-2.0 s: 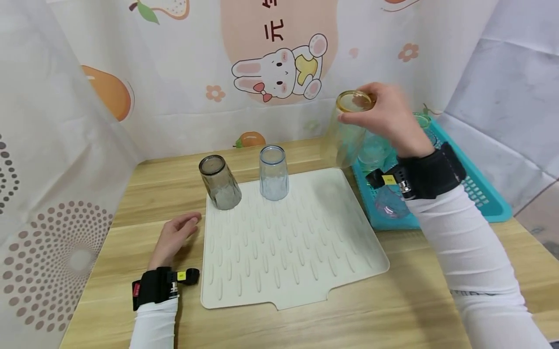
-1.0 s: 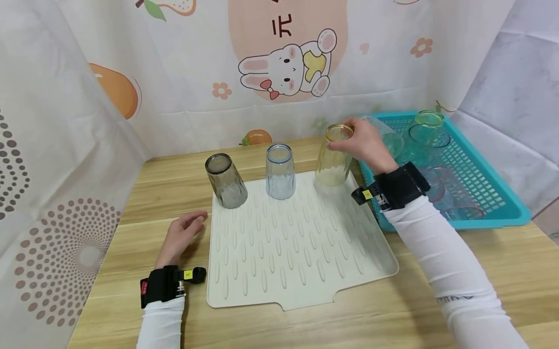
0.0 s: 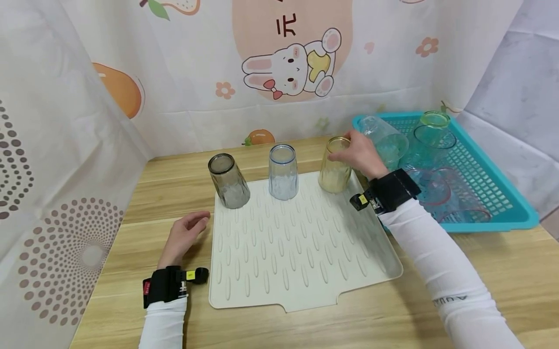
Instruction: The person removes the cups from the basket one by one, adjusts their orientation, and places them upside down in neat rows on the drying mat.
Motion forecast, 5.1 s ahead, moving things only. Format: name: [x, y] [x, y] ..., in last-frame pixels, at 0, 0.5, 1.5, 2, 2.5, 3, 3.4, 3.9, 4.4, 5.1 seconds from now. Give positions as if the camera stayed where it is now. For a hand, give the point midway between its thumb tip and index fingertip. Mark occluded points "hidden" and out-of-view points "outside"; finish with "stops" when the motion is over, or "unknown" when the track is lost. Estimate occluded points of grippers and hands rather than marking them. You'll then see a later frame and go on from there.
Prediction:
right hand: [342, 146] [342, 147] [353, 141] [375, 128] [421, 116] [447, 118] [441, 129] [437, 126] [434, 138] [447, 128]

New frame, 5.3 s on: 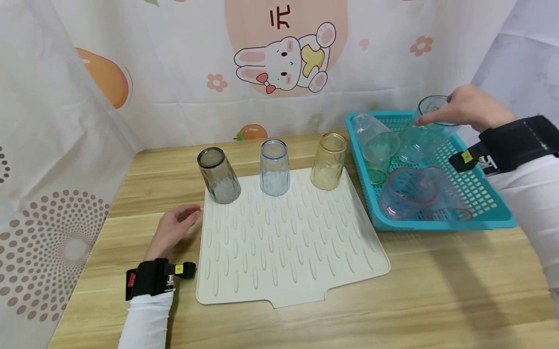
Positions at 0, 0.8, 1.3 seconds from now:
blue transparent cup: [428, 130] [433, 112] [407, 109]
left hand: [202, 210] [221, 209] [235, 207]
right hand: [444, 117] [446, 101] [417, 99]

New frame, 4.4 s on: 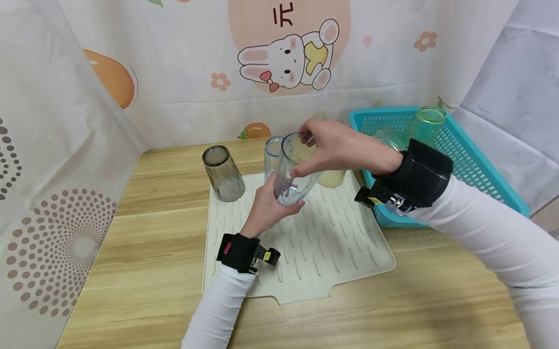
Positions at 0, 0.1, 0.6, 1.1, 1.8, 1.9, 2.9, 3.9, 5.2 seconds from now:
blue transparent cup: [297, 169] [296, 169] [292, 174] [286, 182] [283, 178] [281, 177] [276, 179] [277, 184] [228, 202]
left hand: [301, 190] [298, 190] [290, 191] [279, 193] [274, 190] [271, 187] [256, 164] [260, 170] [218, 187]
right hand: [301, 155] [302, 152] [292, 163] [293, 178] [298, 171] [299, 170] [291, 174] [289, 182] [316, 191]

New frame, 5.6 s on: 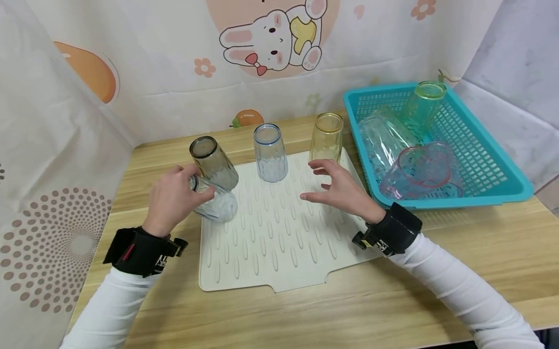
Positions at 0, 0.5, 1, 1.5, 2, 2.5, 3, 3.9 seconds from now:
left hand: [208, 184] [215, 185] [222, 182] [224, 177] [222, 169] [256, 178] [275, 197] [279, 223]

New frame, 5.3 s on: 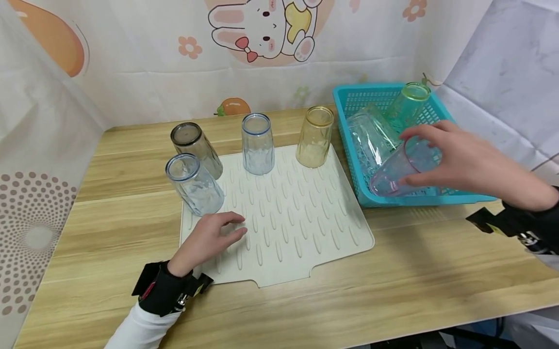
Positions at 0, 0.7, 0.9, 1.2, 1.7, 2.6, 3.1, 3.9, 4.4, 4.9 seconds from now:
pink transparent cup: [404, 168] [403, 158] [391, 165] [365, 177] [331, 188] [291, 199] [287, 200] [290, 212] [287, 212] [281, 208]
left hand: [249, 229] [244, 225] [246, 223] [249, 220] [263, 208] [281, 189] [278, 187] [272, 186] [279, 189] [291, 195]
right hand: [407, 162] [406, 158] [396, 163] [368, 173] [334, 188] [295, 201] [293, 203] [305, 208] [295, 214] [283, 214]

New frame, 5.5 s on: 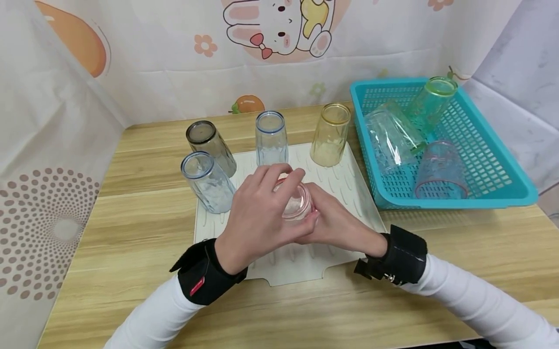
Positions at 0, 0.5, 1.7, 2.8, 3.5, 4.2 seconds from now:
pink transparent cup: [293, 206] [291, 203] [283, 178] [282, 176] stops
left hand: [314, 196] [308, 195] [297, 163] [296, 159] [294, 158] [260, 163]
right hand: [294, 213] [287, 211] [321, 207] [320, 212] [322, 210] [351, 173]

